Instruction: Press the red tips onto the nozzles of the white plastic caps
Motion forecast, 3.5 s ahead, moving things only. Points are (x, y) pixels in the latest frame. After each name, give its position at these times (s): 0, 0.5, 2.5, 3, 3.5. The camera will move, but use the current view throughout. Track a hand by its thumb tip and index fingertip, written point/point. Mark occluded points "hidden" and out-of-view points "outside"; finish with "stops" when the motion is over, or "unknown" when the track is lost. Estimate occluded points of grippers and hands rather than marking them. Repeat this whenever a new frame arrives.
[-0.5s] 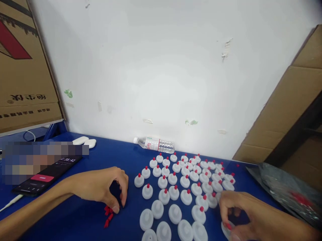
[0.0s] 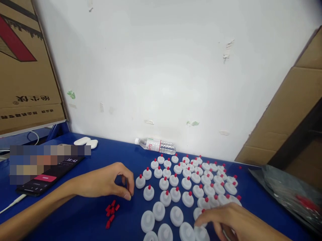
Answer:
white plastic cap: (201, 234) (198, 209) (174, 235) (191, 216) (205, 199)
small red tip: hidden (142, 174) (164, 232) (182, 216) (197, 203)
left hand: (134, 201)/(132, 199) (142, 175)/(148, 173) (164, 228)/(169, 224) unknown
right hand: outside/(198, 226) (200, 223)/(193, 201) unknown

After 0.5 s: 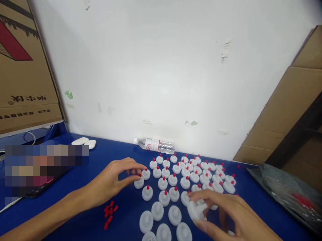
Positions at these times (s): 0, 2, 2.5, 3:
white plastic cap: (197, 210) (172, 236) (189, 216) (203, 199)
small red tip: (140, 175) (162, 233) (180, 217) (195, 203)
left hand: (140, 175)/(146, 173) (162, 229)/(167, 225) unknown

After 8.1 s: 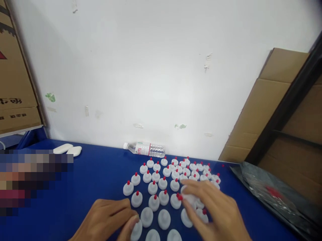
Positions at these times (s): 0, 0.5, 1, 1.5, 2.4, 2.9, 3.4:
white plastic cap: (190, 198) (222, 219) hidden hidden hidden hidden hidden
white plastic cap with red tip: (164, 197) (164, 197) (164, 197) (163, 196) (174, 197) (171, 194) (169, 192)
small red tip: (179, 197) (217, 208) hidden hidden hidden hidden hidden
right hand: (188, 200)/(183, 194) (213, 210)/(217, 213) (183, 201)/(174, 192) (173, 211)/(163, 192) (178, 193)/(178, 190) (178, 192)/(175, 190) (178, 194)/(176, 196)

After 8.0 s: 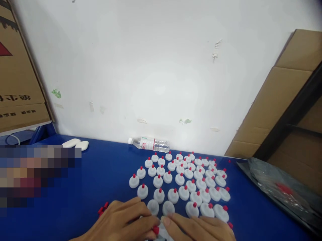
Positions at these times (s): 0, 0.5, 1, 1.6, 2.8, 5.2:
white plastic cap: (165, 232) hidden hidden (181, 227) (180, 230) hidden
small red tip: (156, 230) hidden hidden (184, 221) hidden hidden

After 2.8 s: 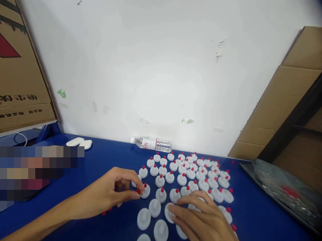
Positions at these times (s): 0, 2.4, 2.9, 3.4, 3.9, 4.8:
white plastic cap: (171, 212) hidden hidden hidden (171, 206) (170, 209)
small red tip: (138, 191) hidden hidden hidden (172, 195) (173, 205)

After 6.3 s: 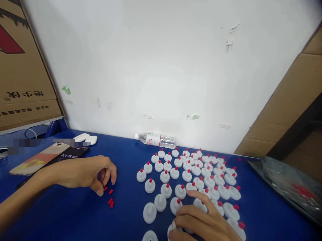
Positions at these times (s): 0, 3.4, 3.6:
white plastic cap: (174, 232) hidden (170, 215)
small red tip: (105, 189) hidden (164, 210)
left hand: (101, 194)/(112, 187) (144, 195)/(138, 209) (131, 173)/(116, 182)

